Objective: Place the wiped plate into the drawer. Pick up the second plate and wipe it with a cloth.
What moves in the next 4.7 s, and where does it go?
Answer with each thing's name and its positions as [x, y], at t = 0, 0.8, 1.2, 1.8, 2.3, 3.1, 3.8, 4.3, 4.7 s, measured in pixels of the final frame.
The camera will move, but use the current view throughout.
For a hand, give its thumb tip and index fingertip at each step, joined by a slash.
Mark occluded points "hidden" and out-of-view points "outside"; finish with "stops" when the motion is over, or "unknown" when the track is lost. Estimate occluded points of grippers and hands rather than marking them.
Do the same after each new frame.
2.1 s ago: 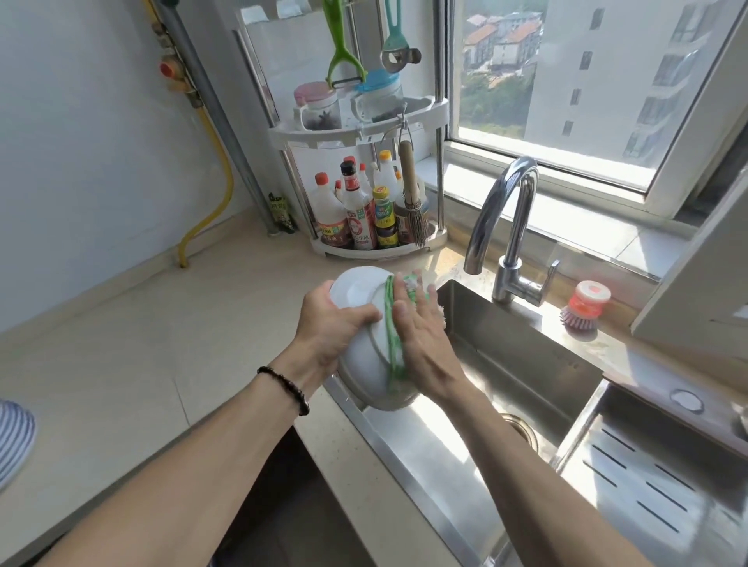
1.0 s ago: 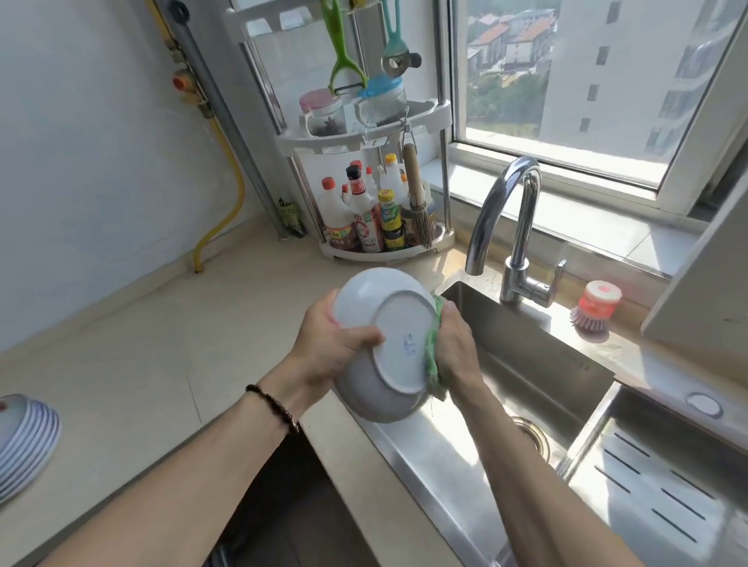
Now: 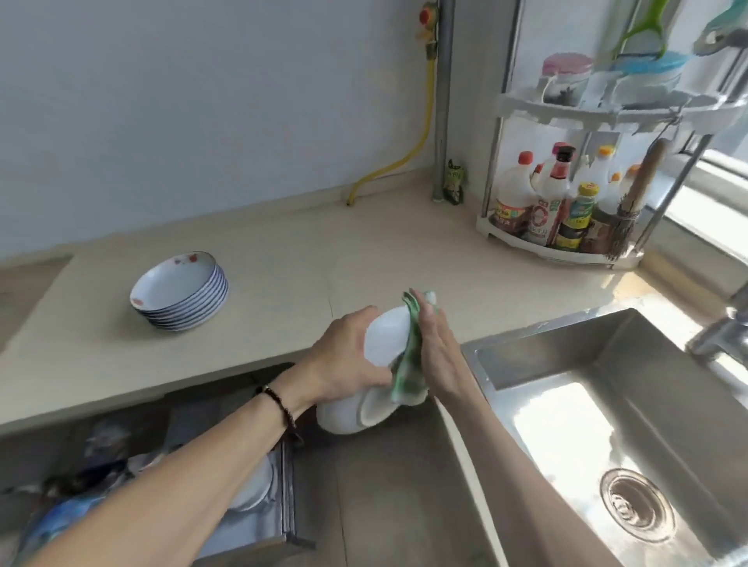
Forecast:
white plate with red flowers: [372, 369] [171, 455] [158, 511] [196, 531] [217, 518] [210, 513] stops
green and white cloth: [410, 350] [169, 475] [166, 531] [205, 558] [223, 549] [169, 539] [176, 383] [211, 306] [214, 298]
left hand: [402, 373]/[387, 339] [67, 470]/[73, 465] [75, 547]/[87, 524] [143, 552]/[148, 530] [179, 518]/[169, 526] [133, 513]/[136, 510] [96, 370]/[104, 365] [134, 300]/[120, 297] [148, 307]/[139, 297]
right hand: [429, 296]/[402, 290] [168, 462]/[169, 451] [159, 522]/[162, 516] [189, 549]/[202, 541] [213, 537]/[226, 531] [155, 497]/[178, 500] [155, 337]/[175, 351] [190, 280]/[211, 282] [200, 287]/[214, 279]

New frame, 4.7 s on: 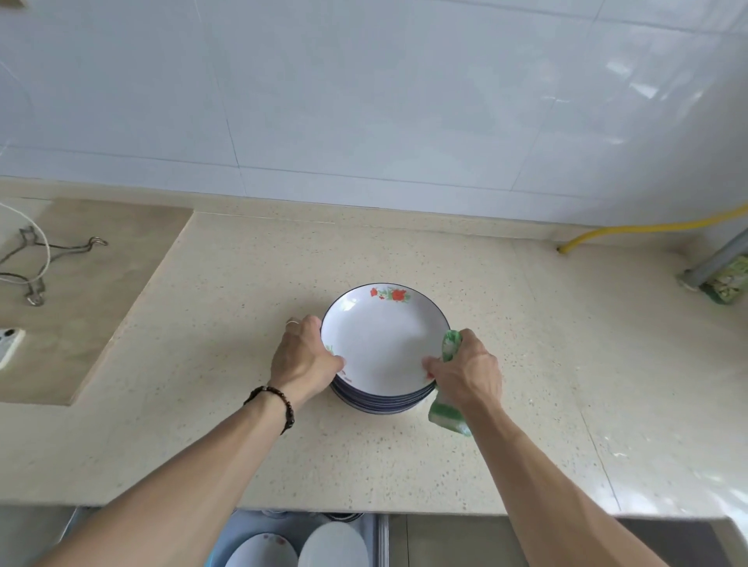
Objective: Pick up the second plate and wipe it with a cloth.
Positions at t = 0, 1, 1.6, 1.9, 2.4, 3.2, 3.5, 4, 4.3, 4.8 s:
white plate with red flowers: [386, 339] [681, 414] outside outside outside outside outside outside outside outside
green and white cloth: [451, 388] outside outside outside outside outside outside outside outside outside
left hand: [342, 365]/[325, 340] [658, 408]/[612, 372] outside outside outside outside outside outside outside outside
right hand: [427, 360]/[451, 353] outside outside outside outside outside outside outside outside outside

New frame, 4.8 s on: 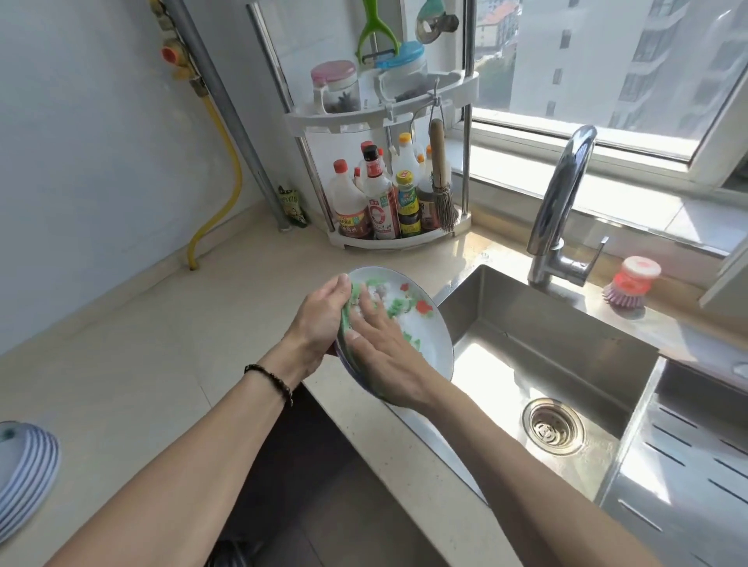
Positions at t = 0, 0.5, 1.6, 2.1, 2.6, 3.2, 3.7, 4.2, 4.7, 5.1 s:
white plate with red flowers: [395, 334] [371, 304] [368, 301] [355, 302] [357, 302] [356, 293] [354, 291] [363, 292] stops
green and white cloth: [376, 317] [378, 333] [387, 334] [361, 338] [393, 330] [371, 332] [364, 329] [375, 324] [367, 317] [389, 330]
left hand: [346, 275]/[372, 283] [319, 266]/[337, 266] [315, 258]/[324, 254] [298, 261]/[312, 270] [318, 269]/[321, 272] [298, 267]/[313, 257] [292, 267]/[302, 258] [307, 262]/[317, 257] [309, 264]/[289, 243] [315, 254]/[312, 233]
right hand: [345, 332]/[340, 294] [345, 401]/[349, 326] [381, 378]/[370, 310] [369, 386]/[340, 327] [402, 357]/[384, 330] [366, 384]/[351, 313] [361, 384]/[342, 318] [359, 384]/[348, 315] [363, 361]/[346, 317] [385, 330]/[360, 306]

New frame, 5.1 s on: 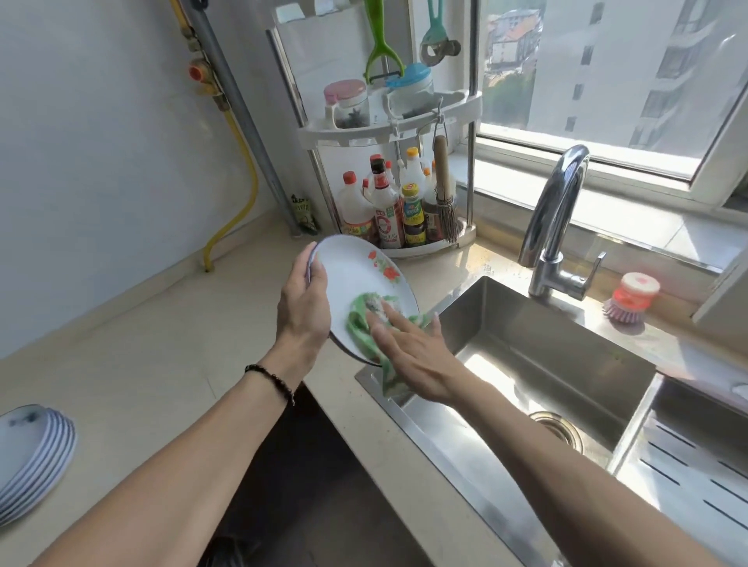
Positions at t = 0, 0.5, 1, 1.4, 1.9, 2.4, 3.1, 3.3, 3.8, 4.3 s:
white plate with red flowers: [362, 299] [384, 317] [366, 305] [397, 331] [411, 341] [395, 315] [404, 358] [398, 353] [385, 342] [379, 336]
green and white cloth: [381, 332] [387, 310] [405, 338] [414, 295] [382, 320] [427, 350] [434, 309] [427, 289] [404, 281] [417, 299]
left hand: [314, 258]/[314, 239] [345, 257]/[352, 249] [312, 261]/[316, 248] [344, 269]/[363, 264] [359, 280]/[384, 283] [345, 275]/[364, 276] [422, 346]/[418, 316] [421, 335]/[422, 298] [402, 330]/[394, 299] [396, 333]/[385, 301]
right hand: [374, 330]/[357, 309] [372, 307]/[363, 284] [393, 337]/[382, 339] [405, 325]/[393, 290] [372, 346]/[360, 306] [427, 367]/[426, 361] [426, 312]/[419, 283] [409, 294]/[393, 269] [398, 293]/[387, 262] [425, 259]/[408, 249]

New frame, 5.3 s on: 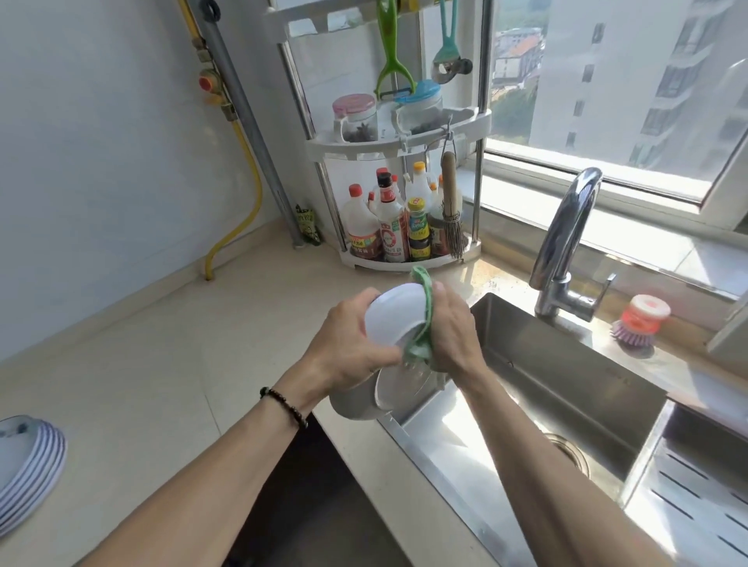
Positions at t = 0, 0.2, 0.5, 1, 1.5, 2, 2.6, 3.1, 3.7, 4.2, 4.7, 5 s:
white plate with red flowers: [388, 352] [382, 345] [376, 335] [377, 351] [381, 328] [389, 334] [385, 352] [387, 343] [377, 352] [375, 343] [387, 380] [385, 360]
green and white cloth: [422, 317] [417, 313] [406, 297] [425, 308] [416, 300] [442, 338] [421, 323] [431, 327] [410, 270] [417, 282] [415, 289] [414, 293]
left hand: [403, 355]/[395, 316] [409, 351]/[401, 312] [404, 340]/[389, 302] [401, 346]/[403, 303] [411, 329]/[402, 286] [405, 344]/[389, 298] [405, 348]/[394, 311] [411, 344]/[399, 303] [410, 351]/[407, 300] [401, 342]/[384, 309] [403, 366]/[404, 325] [403, 358]/[401, 313]
right hand: [438, 277]/[411, 291] [430, 280]/[409, 269] [413, 272]/[394, 265] [415, 266]/[401, 290] [429, 260]/[405, 257] [432, 286]/[415, 304] [425, 279]/[401, 280] [439, 279]/[412, 293] [399, 278]/[387, 278] [407, 273]/[390, 268] [416, 281]/[416, 317] [411, 287]/[390, 286]

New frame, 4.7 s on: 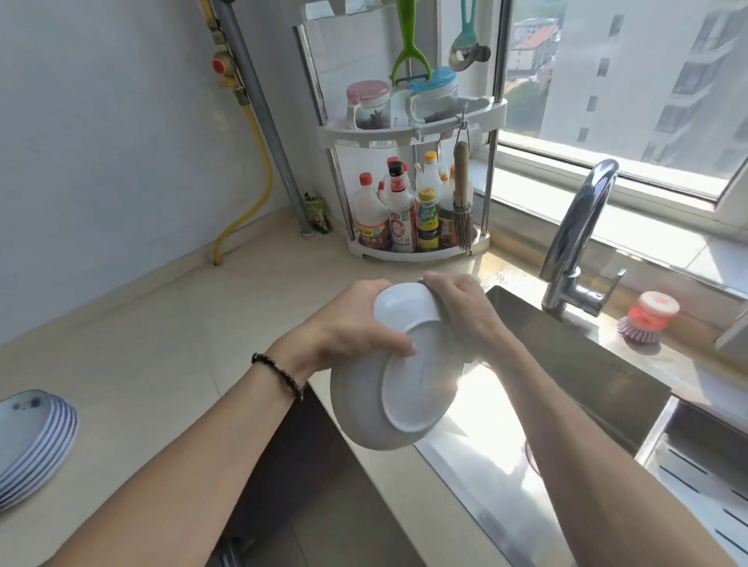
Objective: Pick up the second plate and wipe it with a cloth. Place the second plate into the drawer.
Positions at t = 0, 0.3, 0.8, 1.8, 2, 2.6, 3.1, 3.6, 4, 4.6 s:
white plate with red flowers: [396, 365] [394, 345] [384, 333] [342, 288] [341, 291] [335, 339] [242, 409] outside outside outside
green and white cloth: [426, 277] [425, 281] [404, 283] [376, 303] [397, 313] [351, 275] [241, 318] [125, 506] outside outside
left hand: [413, 351]/[415, 311] [413, 344]/[412, 300] [399, 319]/[379, 284] [345, 280]/[316, 275] [339, 280]/[307, 271] [339, 335]/[325, 298] [263, 375]/[255, 334] outside/[21, 559] outside outside
right hand: [428, 268]/[426, 305] [423, 275]/[401, 274] [407, 295]/[397, 260] [363, 324]/[363, 286] [385, 321]/[394, 290] [350, 266]/[337, 263] [234, 342]/[227, 313] [83, 466]/[106, 471] outside outside

